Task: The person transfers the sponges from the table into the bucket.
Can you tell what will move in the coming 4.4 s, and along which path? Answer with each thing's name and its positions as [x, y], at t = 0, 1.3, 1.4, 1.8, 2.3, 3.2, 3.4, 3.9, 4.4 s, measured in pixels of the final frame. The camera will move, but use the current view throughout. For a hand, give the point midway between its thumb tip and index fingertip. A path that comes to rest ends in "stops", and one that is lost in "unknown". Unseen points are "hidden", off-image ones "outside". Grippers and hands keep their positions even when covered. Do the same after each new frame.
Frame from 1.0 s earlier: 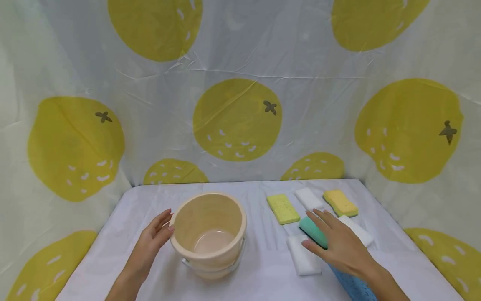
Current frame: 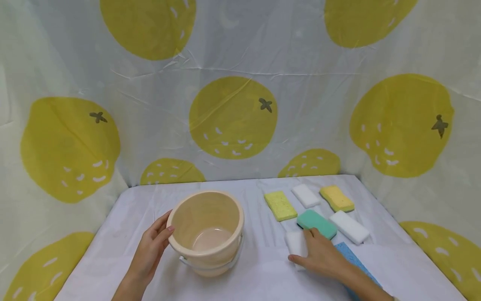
white sponge: [300, 250] [299, 228] [297, 225] [284, 211] [267, 197] [230, 197] [220, 199] [205, 207] [203, 207]
right hand: [302, 244] [301, 227] [300, 223] [287, 211] [269, 198] [233, 196] [223, 199] [207, 208] [205, 209]

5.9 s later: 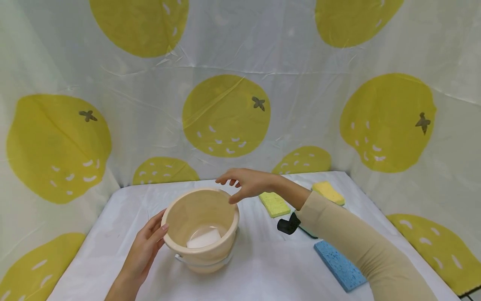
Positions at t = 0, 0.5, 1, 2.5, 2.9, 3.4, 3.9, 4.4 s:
right hand: [227, 193] [242, 192] [260, 192] [295, 200] [300, 202] [304, 208] [315, 217] [322, 226]

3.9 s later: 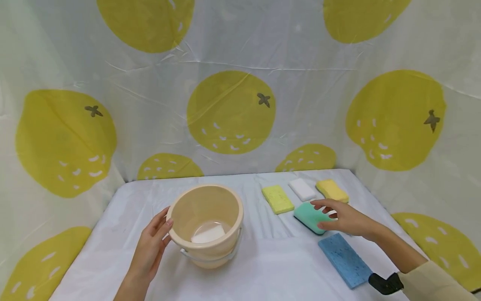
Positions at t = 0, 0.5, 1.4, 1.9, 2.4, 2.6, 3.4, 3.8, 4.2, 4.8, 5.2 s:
blue sponge: [346, 260] [346, 260] [346, 260] [345, 260] [345, 259] [344, 257] [343, 233] [334, 227] [318, 213] [295, 196] [276, 189]
right hand: [320, 215] [327, 224] [335, 241] [338, 246] [339, 246] [337, 245] [336, 224] [327, 220] [311, 207] [288, 192] [268, 185]

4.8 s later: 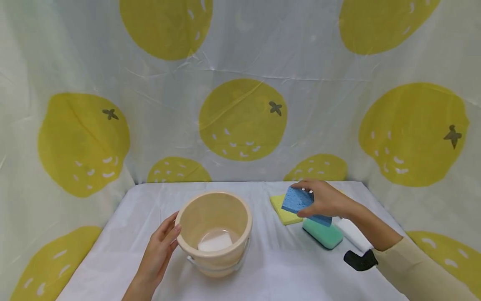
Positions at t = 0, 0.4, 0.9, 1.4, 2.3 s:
blue sponge: [307, 207] [287, 199] [262, 192] [243, 193] [220, 199]
right hand: [298, 201] [278, 194] [253, 190] [234, 192] [210, 201]

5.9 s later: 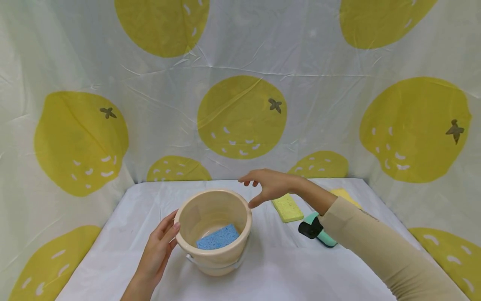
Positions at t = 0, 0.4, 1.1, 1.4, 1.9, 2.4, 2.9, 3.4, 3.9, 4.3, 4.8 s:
right hand: [248, 195] [262, 191] [284, 193] [293, 194] [310, 198] [323, 205] [329, 215] [330, 225] [327, 229] [329, 228] [326, 222]

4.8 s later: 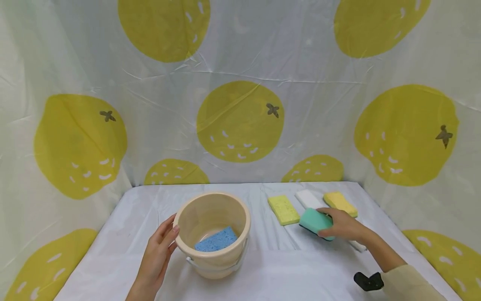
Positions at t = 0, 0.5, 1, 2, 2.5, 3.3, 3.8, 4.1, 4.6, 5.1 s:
green scouring sponge: [318, 224] [315, 213] [305, 206] [264, 191] [241, 193] [214, 201] [205, 212] [207, 217] [215, 234] [215, 234]
right hand: [323, 224] [320, 213] [310, 205] [268, 188] [244, 192] [217, 200] [208, 212] [207, 218] [212, 211] [224, 205]

